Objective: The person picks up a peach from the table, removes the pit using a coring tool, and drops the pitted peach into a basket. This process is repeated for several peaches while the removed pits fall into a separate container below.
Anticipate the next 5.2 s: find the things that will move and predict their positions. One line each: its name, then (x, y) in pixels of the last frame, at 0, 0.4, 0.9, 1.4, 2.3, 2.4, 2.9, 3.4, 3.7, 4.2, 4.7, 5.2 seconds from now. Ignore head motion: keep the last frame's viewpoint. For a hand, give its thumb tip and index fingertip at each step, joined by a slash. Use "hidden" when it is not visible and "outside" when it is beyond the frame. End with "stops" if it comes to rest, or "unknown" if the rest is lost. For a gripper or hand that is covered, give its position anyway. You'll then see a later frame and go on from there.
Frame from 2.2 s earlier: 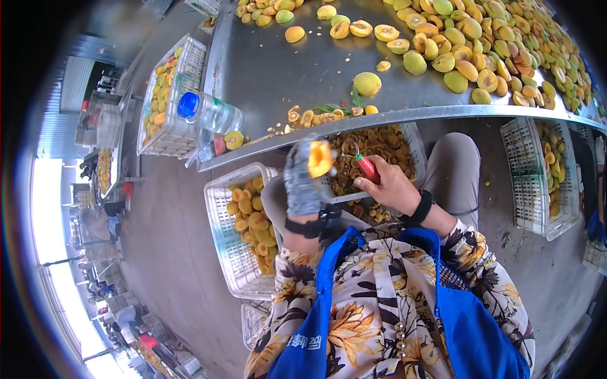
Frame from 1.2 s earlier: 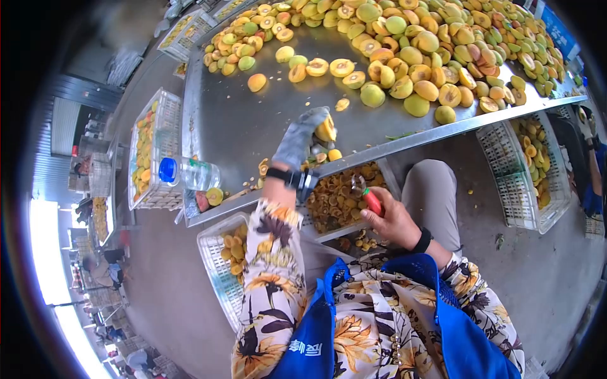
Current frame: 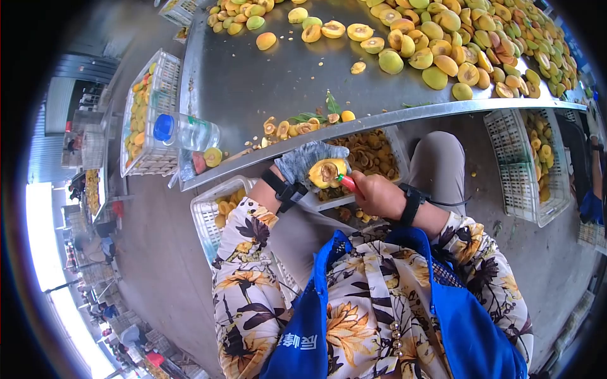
red-handled coring tool: (345, 181) (363, 141) (355, 169) (351, 175) (337, 187) (337, 190) (334, 183) (333, 186) (343, 181) (323, 183) (343, 173) (321, 202)
large yellow-green peach half: (327, 173) (331, 145) (337, 155) (340, 160) (330, 168) (328, 174) (309, 163) (295, 169) (295, 168) (320, 166) (302, 171) (307, 174)
left hand: (336, 157)/(343, 151) (315, 128)/(332, 128) (326, 145)/(326, 130) (332, 148)/(337, 138) (325, 147)/(332, 148) (326, 149)/(333, 150) (287, 147)/(302, 144) (268, 154)/(288, 148) (269, 154)/(283, 148) (300, 156)/(309, 149) (275, 156)/(296, 151) (288, 157)/(297, 152)
right hand: (356, 194)/(355, 183) (349, 159)/(360, 142) (350, 187)/(362, 178) (357, 192)/(357, 179) (343, 206)/(340, 201) (344, 208)/(342, 203) (338, 211)/(329, 207) (335, 202)/(338, 189) (340, 199)/(344, 199) (324, 191)/(326, 174) (341, 187)/(347, 173) (319, 222)/(321, 218)

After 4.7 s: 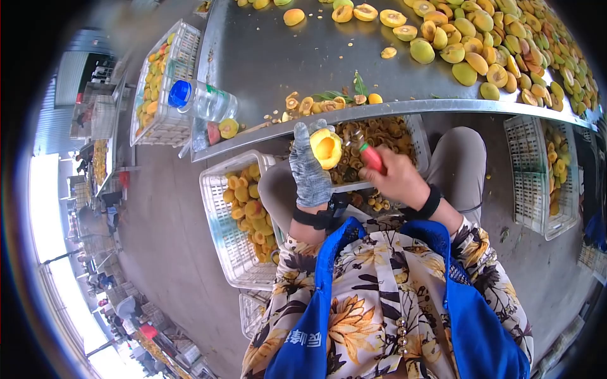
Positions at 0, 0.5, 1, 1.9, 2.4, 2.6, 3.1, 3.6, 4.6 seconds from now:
red-handled coring tool: (369, 155) (343, 183) (378, 163) (514, 154) (414, 106) (402, 105) (370, 138) (371, 158) (364, 163)
large yellow-green peach half: (325, 149) (332, 152) (300, 152) hidden hidden hidden hidden hidden hidden
green-skinned peach half: (422, 51) (422, 51) (422, 51) (432, 48) (388, 114) (379, 117) (347, 123) (356, 136) (355, 137)
left hand: (300, 130)/(322, 127) (315, 131)/(324, 128) (277, 144)/(283, 134) (434, 54)/(432, 46) (370, 76)/(399, 106) (360, 98)/(379, 101) (316, 102)/(342, 98) (349, 91)/(372, 115) (354, 112)/(364, 117)
right hand: (365, 169)/(372, 156) (340, 204)/(341, 200) (385, 167)/(386, 162) (500, 158)/(503, 150) (406, 119)/(413, 95) (381, 121)/(389, 109) (366, 156)/(377, 145) (374, 172)/(376, 163) (364, 193)/(359, 185)

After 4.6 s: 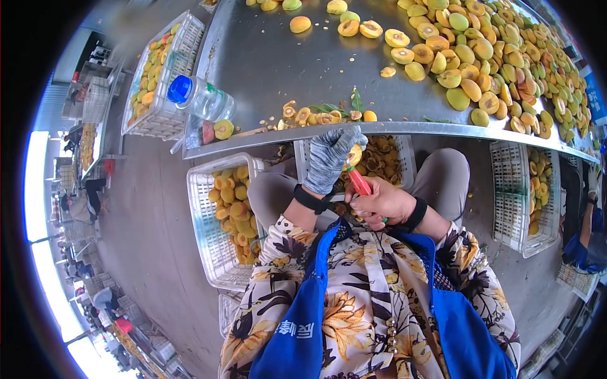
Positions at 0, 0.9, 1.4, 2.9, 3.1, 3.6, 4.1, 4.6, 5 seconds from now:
red-handled coring tool: (357, 179) (369, 167) (482, 143) (496, 18) (489, 13) (476, 24) (411, 29) (386, 148) (342, 208)
green-skinned peach half: (352, 154) (229, 214) hidden hidden hidden hidden hidden hidden hidden
yellow peach half: hidden hidden hidden outside (432, 5) (427, 21) (352, 35) (353, 161) (314, 248)
heap of peach halves: (455, 49) (455, 49) (455, 49) (458, 54) (452, 59) (443, 66) (391, 77) (377, 74) (377, 74)
left hand: (353, 131)/(360, 136) (213, 172)/(213, 168) (339, 37)/(323, 28) (443, 2)/outside (431, 3)/outside (436, 18)/(432, 18) (364, 48)/(353, 31) (328, 125)/(353, 127) (309, 237)/(335, 232)
right hand: (354, 206)/(350, 199) (367, 181)/(371, 163) (476, 148)/(481, 137) (490, 18)/(496, 22) (484, 14)/(491, 20) (471, 26)/(475, 32) (411, 32)/(415, 29) (375, 160)/(375, 123) (336, 226)/(329, 207)

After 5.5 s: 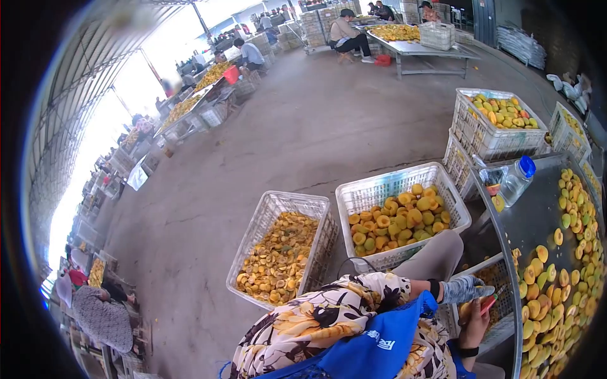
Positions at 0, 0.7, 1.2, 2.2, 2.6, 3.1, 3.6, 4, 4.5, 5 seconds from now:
red-handled coring tool: (487, 305) (499, 334) (491, 331) (486, 332) (484, 328) (502, 323) (489, 325) (487, 330) (518, 332) (500, 326)
yellow peach half: (467, 310) (508, 313) (503, 316) (500, 320) (499, 319) (508, 310) hidden hidden hidden hidden
small orange-yellow peach half: hidden (532, 278) (532, 278) (532, 278) (532, 278) (532, 278) (532, 278) (534, 281) (514, 323) (490, 315)
left hand: (490, 292)/(485, 295) (519, 296)/(519, 306) (513, 303)/(514, 306) (515, 308)/(511, 314) (514, 312)/(509, 317) (520, 295)/(517, 305) (476, 223)/(474, 211) (530, 293)/(541, 274) (508, 332)/(533, 315) (504, 300)/(501, 310)
right hand: (477, 299)/(475, 300) (488, 338)/(495, 341) (482, 336)/(488, 337) (476, 337)/(481, 333) (474, 334)/(478, 331) (490, 331)/(492, 324) (481, 331)/(482, 333) (480, 334)/(488, 331) (514, 327)/(512, 325) (493, 327)/(499, 329)

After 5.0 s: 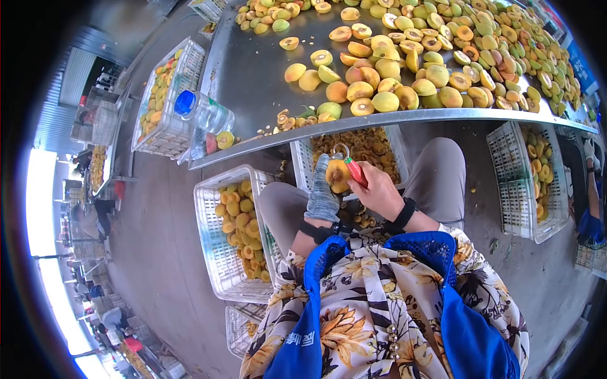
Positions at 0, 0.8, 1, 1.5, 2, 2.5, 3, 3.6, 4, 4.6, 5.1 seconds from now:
red-handled coring tool: (353, 169) (350, 193) (349, 199) (345, 195) (339, 199) (363, 169) (362, 183) (343, 167) (346, 177) (344, 187) (341, 192)
pale green peach half: (329, 110) (329, 110) (329, 110) (329, 110) (329, 110) (329, 110) (318, 125) (302, 148) (331, 157) (337, 168) (335, 175)
left hand: (321, 157)/(336, 156) (328, 156)/(339, 157) (330, 152)/(344, 164) (327, 158)/(332, 156) (326, 156)/(335, 160) (233, 186)/(239, 186) (343, 109)/(334, 98) (278, 132)/(300, 127) (303, 140)/(323, 134) (327, 150)/(334, 146) (330, 152)/(340, 155)
right hand: (351, 181)/(358, 167) (352, 206)/(357, 199) (353, 210)/(356, 203) (347, 211)/(347, 201) (342, 221)/(334, 216) (363, 178)/(368, 170) (361, 197)/(369, 188) (339, 185)/(347, 164) (343, 191)/(351, 179) (341, 202)/(341, 196) (341, 216)/(338, 209)

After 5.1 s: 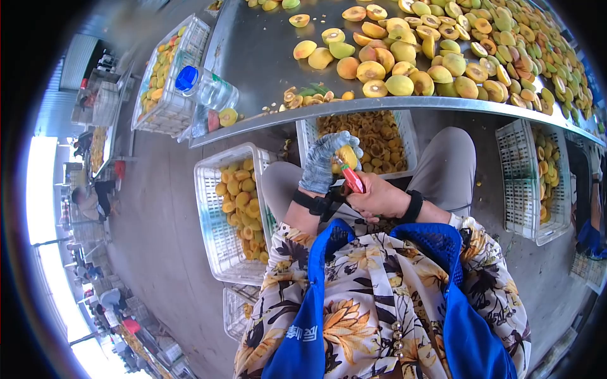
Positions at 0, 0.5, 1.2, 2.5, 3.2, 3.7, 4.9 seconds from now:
red-handled coring tool: (350, 176) (358, 151) (368, 161) (369, 144) (375, 138) (364, 161) (353, 175)
pale green peach half: (344, 158) (316, 146) hidden hidden hidden hidden hidden
orange blushed peach half: (348, 68) (348, 68) (352, 61) (350, 158) (342, 149) (342, 149) (349, 157)
left hand: (341, 133)/(351, 137) (300, 128)/(315, 127) (342, 77)/(357, 59) (329, 124)/(353, 129) (319, 128)/(335, 126) (320, 134)/(332, 128) (341, 137)/(344, 135)
right hand: (349, 202)/(345, 195) (355, 173)/(343, 169) (368, 174)/(374, 166) (356, 160)/(363, 140) (367, 151)/(379, 139) (362, 175)/(371, 161) (355, 202)/(351, 196)

